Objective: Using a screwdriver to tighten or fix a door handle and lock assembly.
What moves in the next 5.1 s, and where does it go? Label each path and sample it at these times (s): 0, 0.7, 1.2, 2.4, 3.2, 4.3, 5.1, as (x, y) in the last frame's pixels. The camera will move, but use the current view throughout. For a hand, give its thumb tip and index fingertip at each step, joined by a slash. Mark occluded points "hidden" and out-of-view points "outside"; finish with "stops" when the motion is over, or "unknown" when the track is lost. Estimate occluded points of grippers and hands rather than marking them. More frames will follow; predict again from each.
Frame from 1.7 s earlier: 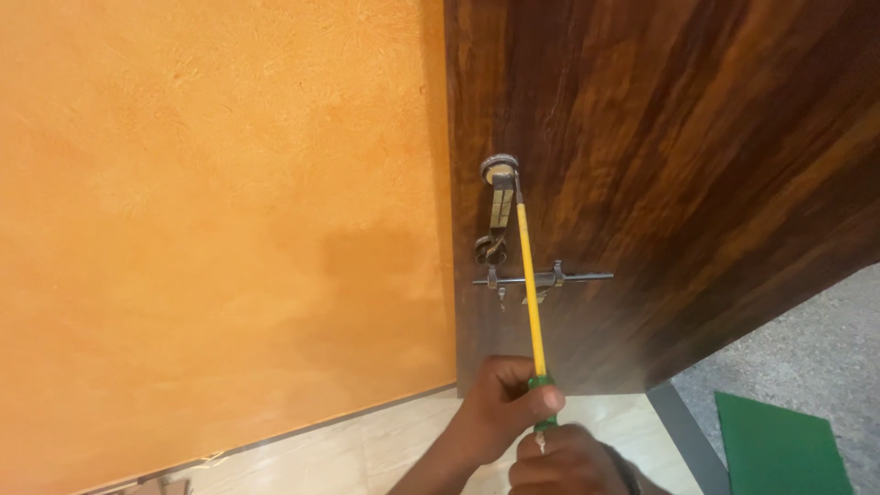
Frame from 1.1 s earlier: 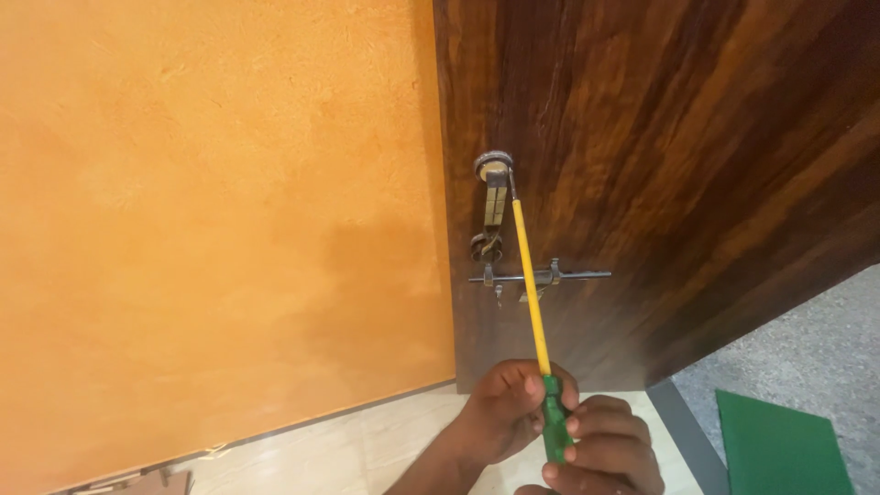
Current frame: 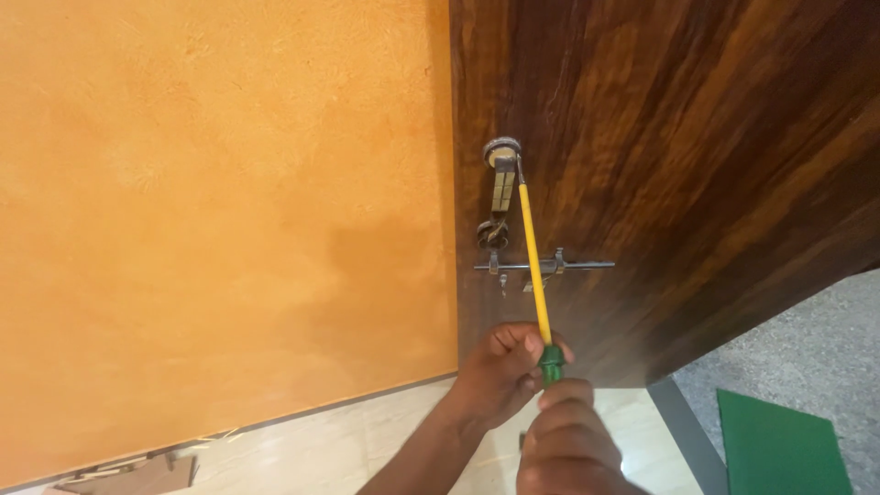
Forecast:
yellow screwdriver with green grip: (540, 302) (549, 304) (548, 300) (547, 301) (550, 296) (542, 292) (556, 284)
left hand: (534, 338)/(555, 355) (546, 352)/(554, 375) (542, 345)/(563, 365) (536, 333)/(529, 365) (540, 329)/(578, 362) (548, 338)/(558, 358) (561, 324)/(568, 343)
right hand: (534, 424)/(549, 444) (540, 480)/(561, 485) (521, 462)/(546, 464) (513, 494)/(531, 463) (540, 426)/(560, 438) outside/(542, 469) (550, 463)/(555, 434)

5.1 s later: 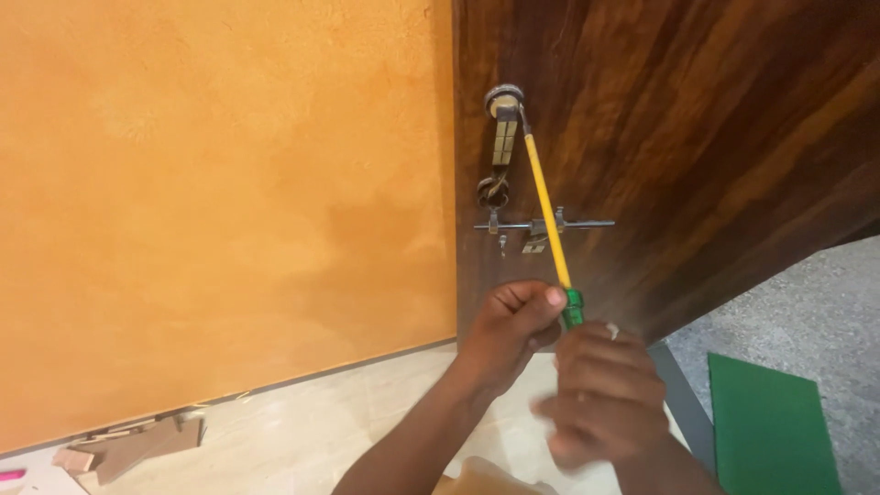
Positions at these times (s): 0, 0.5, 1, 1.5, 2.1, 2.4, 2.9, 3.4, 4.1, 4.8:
yellow screwdriver with green grip: (557, 250) (545, 257) (554, 268) (545, 271) (542, 262) (544, 270) (538, 265) (533, 253) (539, 265) (549, 263)
left hand: (560, 293)/(566, 311) (551, 297)/(555, 320) (544, 312)/(569, 326) (533, 326)/(567, 339) (543, 301)/(557, 325) (531, 314)/(559, 332) (514, 315)/(548, 327) (533, 291)/(557, 316) (547, 310)/(560, 318) (549, 341)/(565, 335)
right hand: (548, 428)/(553, 400) (560, 416)/(554, 398) (567, 415)/(581, 412) (534, 427)/(558, 428) (535, 411)/(540, 414) (524, 460)/(543, 444) (505, 469)/(519, 457) (511, 404)/(543, 369) (526, 394)/(534, 397) (558, 377)/(533, 355)

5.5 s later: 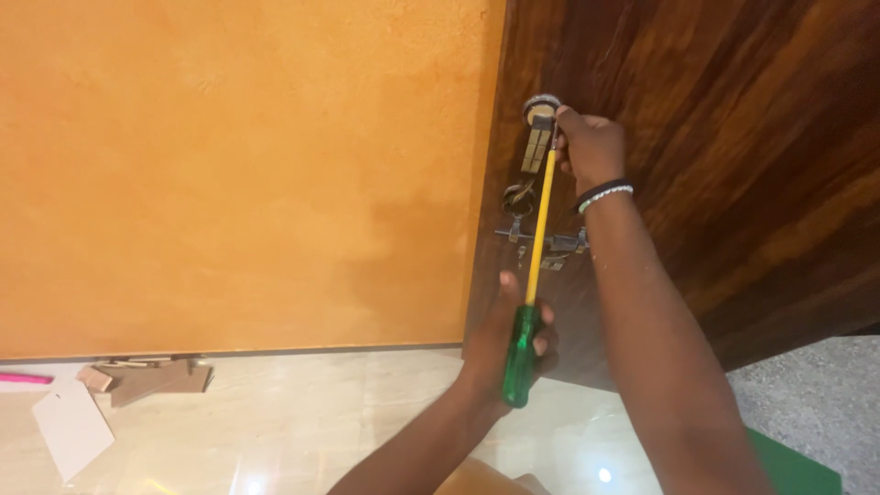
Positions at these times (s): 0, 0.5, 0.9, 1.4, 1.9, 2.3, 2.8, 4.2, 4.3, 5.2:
yellow screwdriver with green grip: (535, 264) (525, 269) (489, 311) (484, 319) (504, 321) (537, 303) (605, 278) (586, 283) (584, 283) (554, 262)
small metal screw: hidden hidden hidden hidden hidden hidden hidden (568, 134) (568, 134) (550, 135)
left hand: (509, 274)/(538, 325) (521, 294)/(529, 331) (493, 322)/(494, 353) (482, 357)/(475, 376) (491, 374)/(482, 384) (544, 371)/(533, 371) (612, 241)/(625, 265) (578, 201)/(595, 217) (573, 188)/(593, 197) (549, 134)/(574, 138)
right hand: (562, 109)/(556, 131) (555, 117)/(561, 133) (557, 117)/(564, 131) (572, 124)/(576, 142) (615, 126)/(614, 141) (562, 378)/(547, 361) (600, 402)/(614, 382) (573, 392)/(613, 383) (575, 401)/(619, 396) (546, 371)/(581, 359)

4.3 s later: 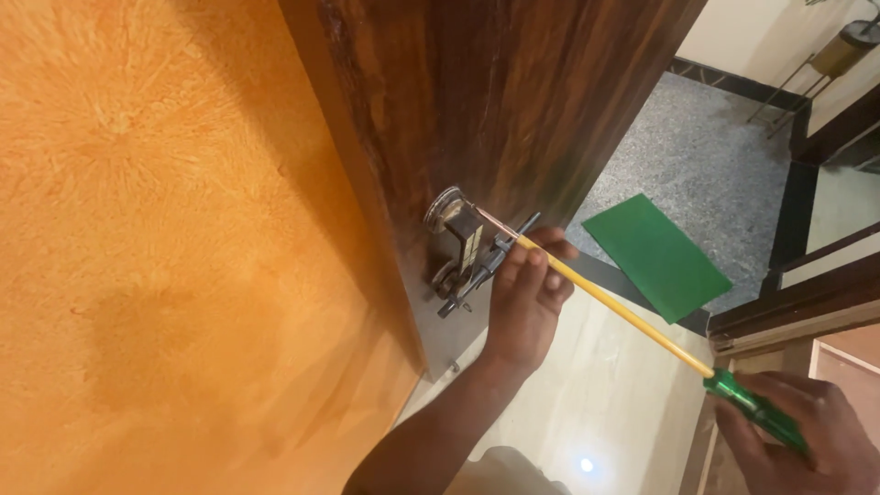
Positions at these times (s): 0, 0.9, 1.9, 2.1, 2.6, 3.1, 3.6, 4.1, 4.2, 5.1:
yellow screwdriver with green grip: (634, 320) (620, 342) (647, 319) (647, 316) (637, 312) (651, 318) (638, 447) outside outside outside
small metal screw: (470, 205) (458, 218) hidden hidden hidden (511, 197) (650, 326) hidden hidden hidden
left hand: (543, 254)/(559, 241) (472, 227)/(491, 206) (462, 203)/(478, 193) (461, 200)/(478, 190) (452, 198)/(471, 188) (488, 200)/(516, 211) (616, 323)/(627, 338) (717, 430)/(719, 449) (758, 449)/(763, 461) outside
right hand: (722, 411)/(750, 377) (709, 431)/(713, 388) (776, 417)/(790, 398) (771, 415)/(787, 392) (756, 400)/(768, 377) (774, 426)/(768, 399) outside outside outside outside

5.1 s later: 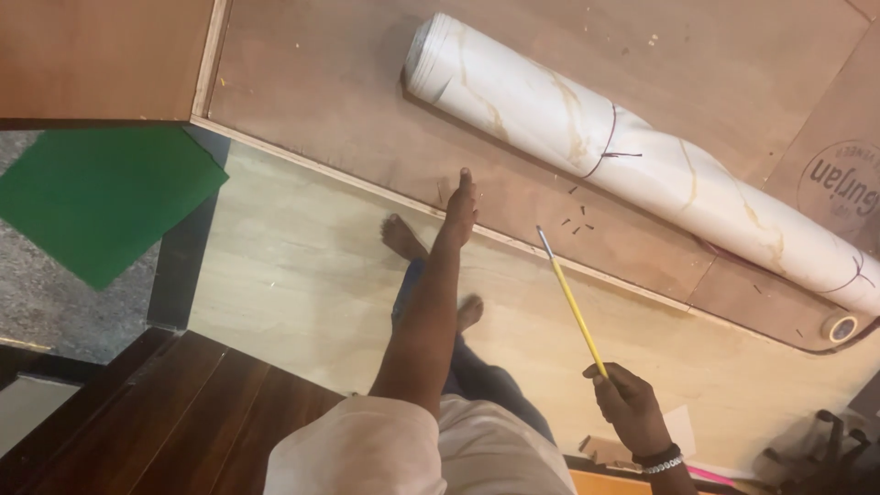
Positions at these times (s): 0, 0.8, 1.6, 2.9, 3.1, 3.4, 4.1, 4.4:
yellow screwdriver with green grip: (577, 316) (369, 408) outside outside outside outside outside outside
left hand: (462, 170)/(475, 188) (375, 407)/(395, 384) outside outside outside outside outside outside
right hand: (599, 377)/(587, 378) (435, 445)/(438, 453) outside unknown

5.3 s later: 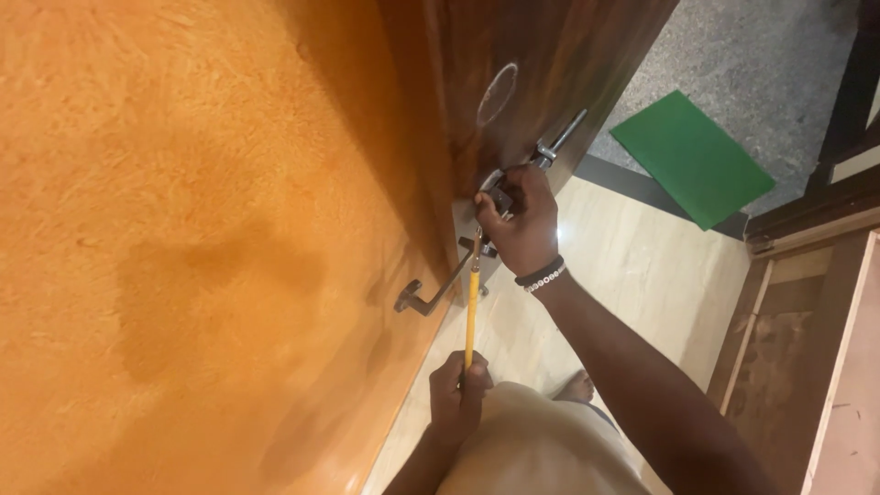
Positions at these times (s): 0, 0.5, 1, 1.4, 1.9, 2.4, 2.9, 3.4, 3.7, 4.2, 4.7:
yellow screwdriver with green grip: (472, 323) (442, 333) (457, 270) (451, 272) (449, 274) (446, 262) (445, 252) (433, 255) stops
metal door pull handle: (451, 279) (459, 284) (466, 279) (469, 273) (466, 278) (466, 264) (463, 265) (448, 265) (456, 267) (460, 266) (456, 260)
left hand: (478, 363)/(482, 370) (434, 351)/(429, 341) (446, 311)/(445, 297) (443, 314)/(438, 293) (444, 312)/(438, 289) (448, 302)/(436, 281) (446, 303)/(436, 284) (430, 304)/(427, 284) stops
right hand: (482, 197)/(504, 180) (487, 206)/(489, 213) (496, 222)/(507, 221) (490, 205)/(493, 216) (482, 212)/(504, 190) (491, 175)/(483, 203) (483, 199)/(492, 195) (479, 188)/(495, 178) (480, 211)/(494, 188) (483, 201)/(499, 181) (565, 188)/(533, 181)

